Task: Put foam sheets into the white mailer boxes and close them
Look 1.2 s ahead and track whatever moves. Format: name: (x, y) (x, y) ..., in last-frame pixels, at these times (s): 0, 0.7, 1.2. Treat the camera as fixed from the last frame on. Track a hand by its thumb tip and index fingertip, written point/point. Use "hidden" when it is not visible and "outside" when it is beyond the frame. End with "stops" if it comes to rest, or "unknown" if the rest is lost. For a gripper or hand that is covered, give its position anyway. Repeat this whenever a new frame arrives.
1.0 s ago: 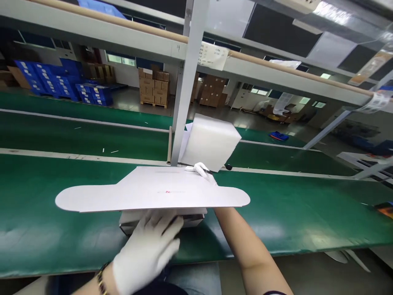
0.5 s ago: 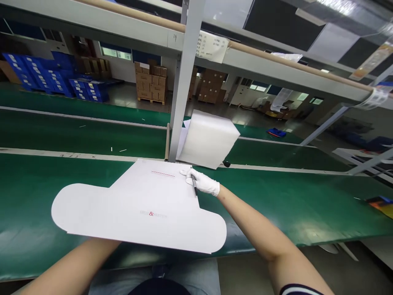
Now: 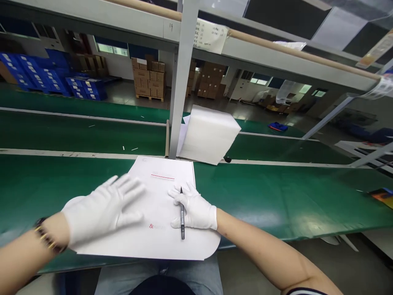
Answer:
white mailer box: (158, 205) (165, 171) (163, 185)
black marker pen: (182, 215) (182, 187) (200, 196)
right hand: (170, 230)/(166, 199) (178, 194)/(177, 182) (193, 198)/(196, 196)

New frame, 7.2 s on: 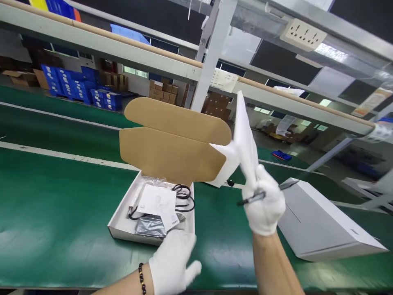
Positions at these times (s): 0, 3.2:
white mailer box: (157, 205) (172, 228)
black marker pen: (264, 195) (203, 232)
left hand: (197, 262)/(192, 253) (155, 231)/(163, 202)
right hand: (245, 182)/(248, 180) (190, 252)/(191, 215)

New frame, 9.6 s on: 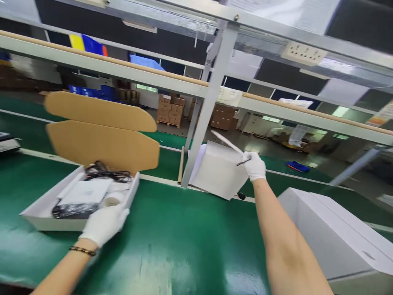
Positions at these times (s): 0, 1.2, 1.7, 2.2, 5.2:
white mailer box: hidden hidden (188, 242) (187, 246) (180, 241)
white foam sheet: (228, 143) (189, 227) (214, 197) (192, 226) hidden
black marker pen: (246, 161) (224, 263) (263, 255) (224, 268) (206, 250)
right hand: (242, 157)/(242, 158) (223, 256)/(207, 234) (245, 241)/(249, 241) (221, 254)/(207, 243) (195, 270)/(198, 235)

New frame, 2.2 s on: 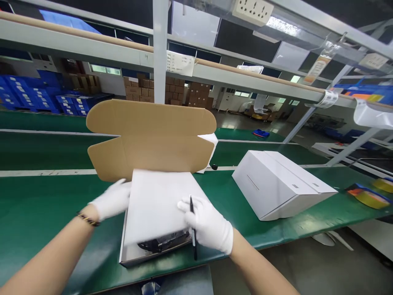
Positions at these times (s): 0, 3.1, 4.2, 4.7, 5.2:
white mailer box: (161, 221) (154, 219) (156, 181) (156, 180) (154, 197)
black marker pen: (193, 228) (180, 219) (164, 191) (165, 192) (193, 204)
left hand: (139, 183)/(141, 183) outside (152, 201)/(156, 180) (154, 201)/(158, 185) (128, 201)/(132, 200)
right hand: (191, 218)/(178, 213) (170, 237)/(173, 209) (156, 207)/(161, 183) (159, 202)/(160, 187) (186, 204)/(189, 203)

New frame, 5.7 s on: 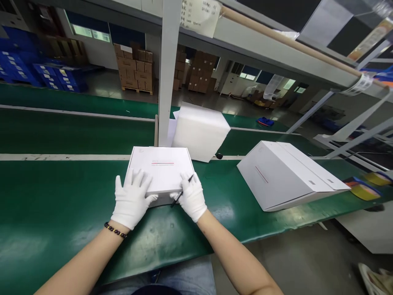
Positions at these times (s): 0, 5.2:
white mailer box: (160, 174) (249, 167)
black marker pen: (182, 191) (217, 129)
right hand: (174, 193)/(179, 181) (218, 123)/(219, 119)

